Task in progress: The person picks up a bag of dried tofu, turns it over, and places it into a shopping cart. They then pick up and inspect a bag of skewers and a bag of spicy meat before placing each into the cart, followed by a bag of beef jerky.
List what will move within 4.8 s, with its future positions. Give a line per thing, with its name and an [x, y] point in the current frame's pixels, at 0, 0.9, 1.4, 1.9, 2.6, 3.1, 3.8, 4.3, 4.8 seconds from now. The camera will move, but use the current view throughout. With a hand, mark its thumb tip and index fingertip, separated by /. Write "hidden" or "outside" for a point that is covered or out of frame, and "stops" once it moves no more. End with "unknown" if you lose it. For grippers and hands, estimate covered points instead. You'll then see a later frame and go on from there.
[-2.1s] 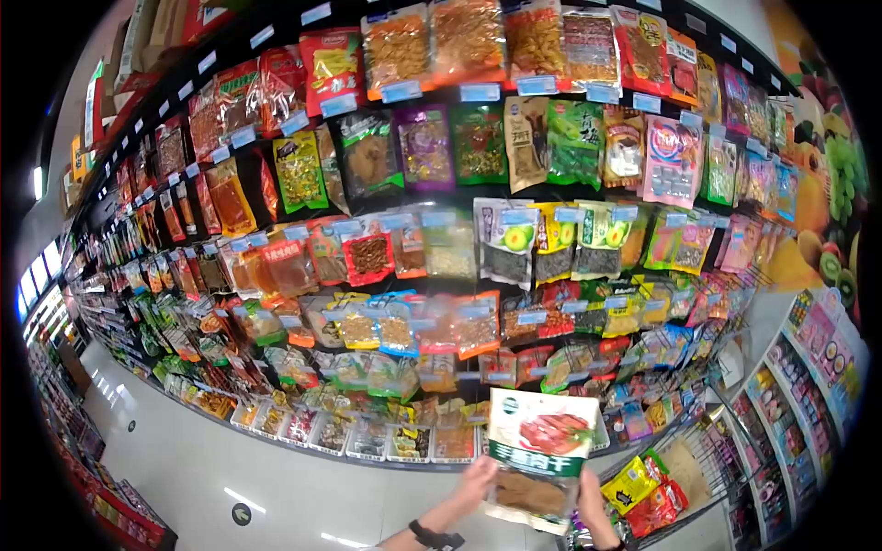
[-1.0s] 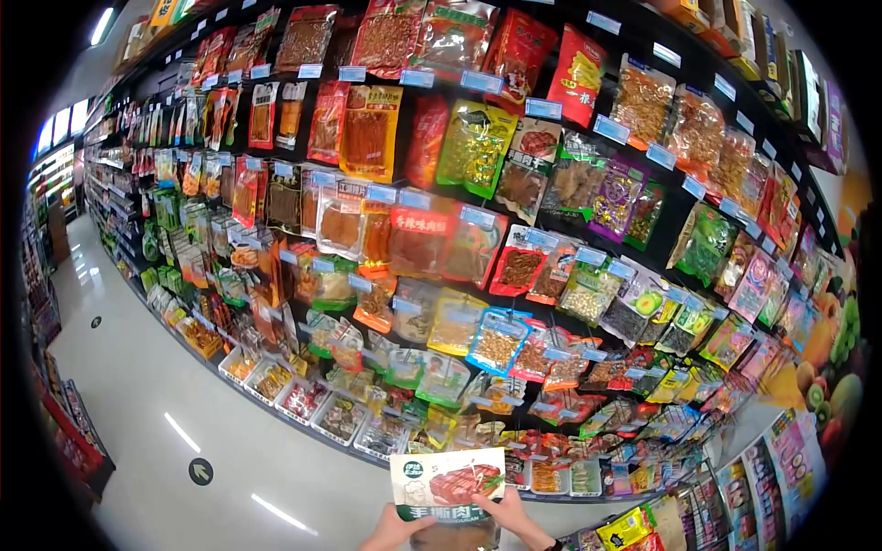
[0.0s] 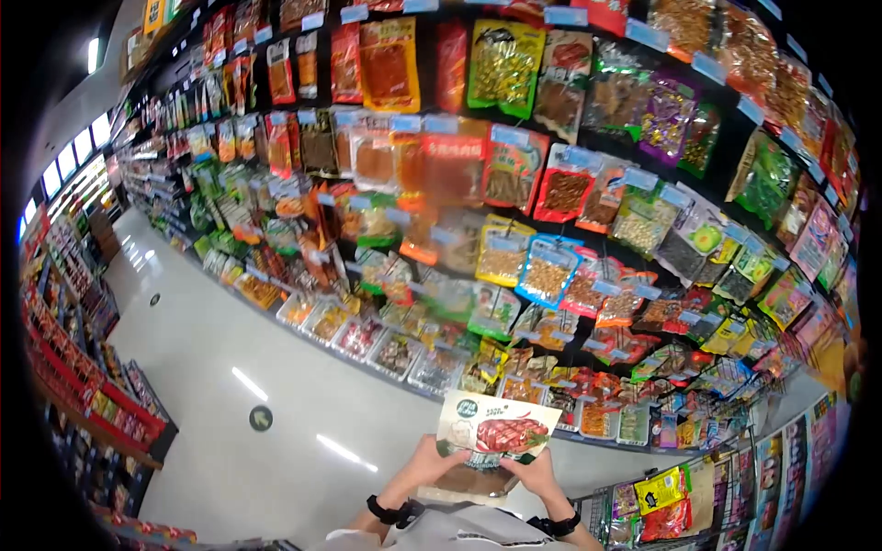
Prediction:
white and green beef jerky bag: [487, 449] [448, 476] [484, 474] [492, 456] [550, 449] [609, 409] [677, 309] [678, 246] [631, 159]
left hand: [466, 452]/[465, 441] [428, 473]/[428, 466] [458, 470]/[460, 461] [465, 448]/[466, 445] [517, 449]/[521, 436] [569, 426]/[579, 407] [639, 272]/[631, 266] [665, 197]/[649, 177] [614, 100]/[584, 81]
right hand: [499, 460]/[506, 442] [473, 484]/[475, 471] [506, 481]/[507, 469] [527, 458]/[524, 454] [582, 449]/[583, 434] [656, 415]/[660, 389] [743, 279]/[720, 275] [726, 203]/[707, 185] [668, 116]/[659, 111]

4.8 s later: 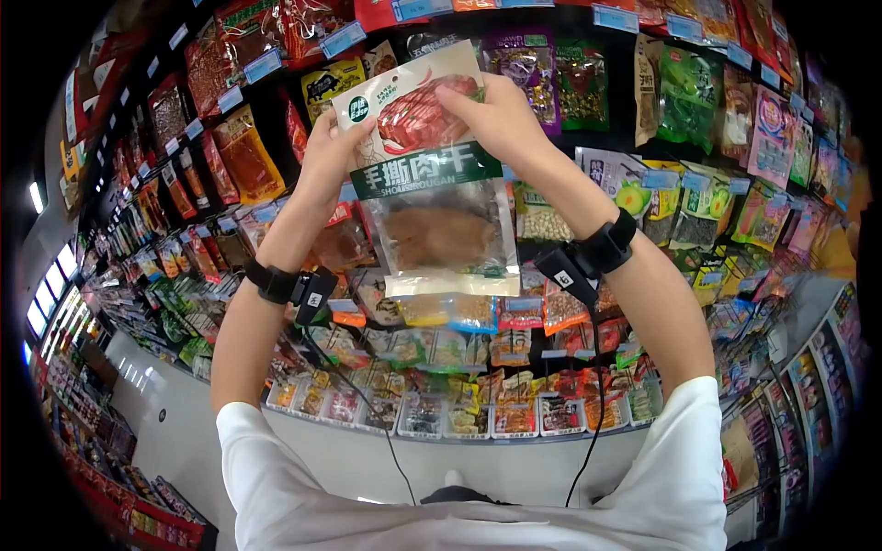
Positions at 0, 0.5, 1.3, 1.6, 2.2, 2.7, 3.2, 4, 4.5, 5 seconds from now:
white and green beef jerky bag: [430, 172] [374, 133] [369, 102] [371, 105] [378, 98] [381, 102] [386, 105] [379, 107] [362, 156] hidden
left hand: [372, 117]/[353, 110] [338, 87]/[320, 77] [341, 58]/[308, 56] [342, 52]/[312, 51] [348, 46]/[319, 45] [348, 48]/[329, 47] [363, 68]/[335, 54] [355, 120]/[344, 97] [371, 254]/[382, 242] [514, 469]/[532, 459]
right hand: [439, 94]/[441, 92] [381, 70]/[387, 71] [371, 47]/[382, 45] [373, 47]/[381, 48] [377, 41]/[388, 39] [379, 49]/[390, 45] [387, 56]/[402, 48] [400, 102]/[415, 79] [468, 267]/[470, 260] [590, 518]/[588, 512]

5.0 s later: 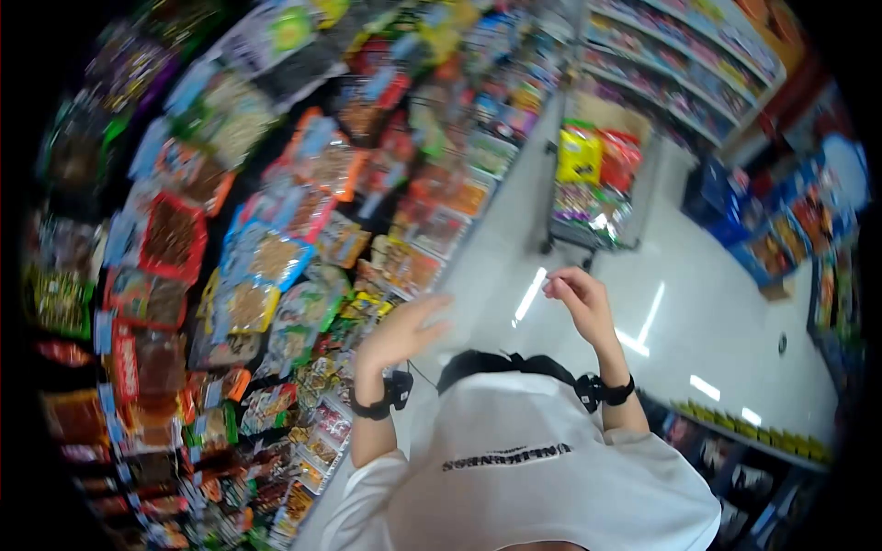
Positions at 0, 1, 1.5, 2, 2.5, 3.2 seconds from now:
left hand: [446, 327]/[448, 301] [613, 197]/[611, 193] [600, 205]/[596, 205] [585, 218]/[582, 220] stops
right hand: [558, 282]/[551, 279] [645, 222]/[639, 224] [627, 210]/[623, 210] [612, 223]/[611, 226] [610, 231]/[622, 235] [613, 227]/[617, 228]

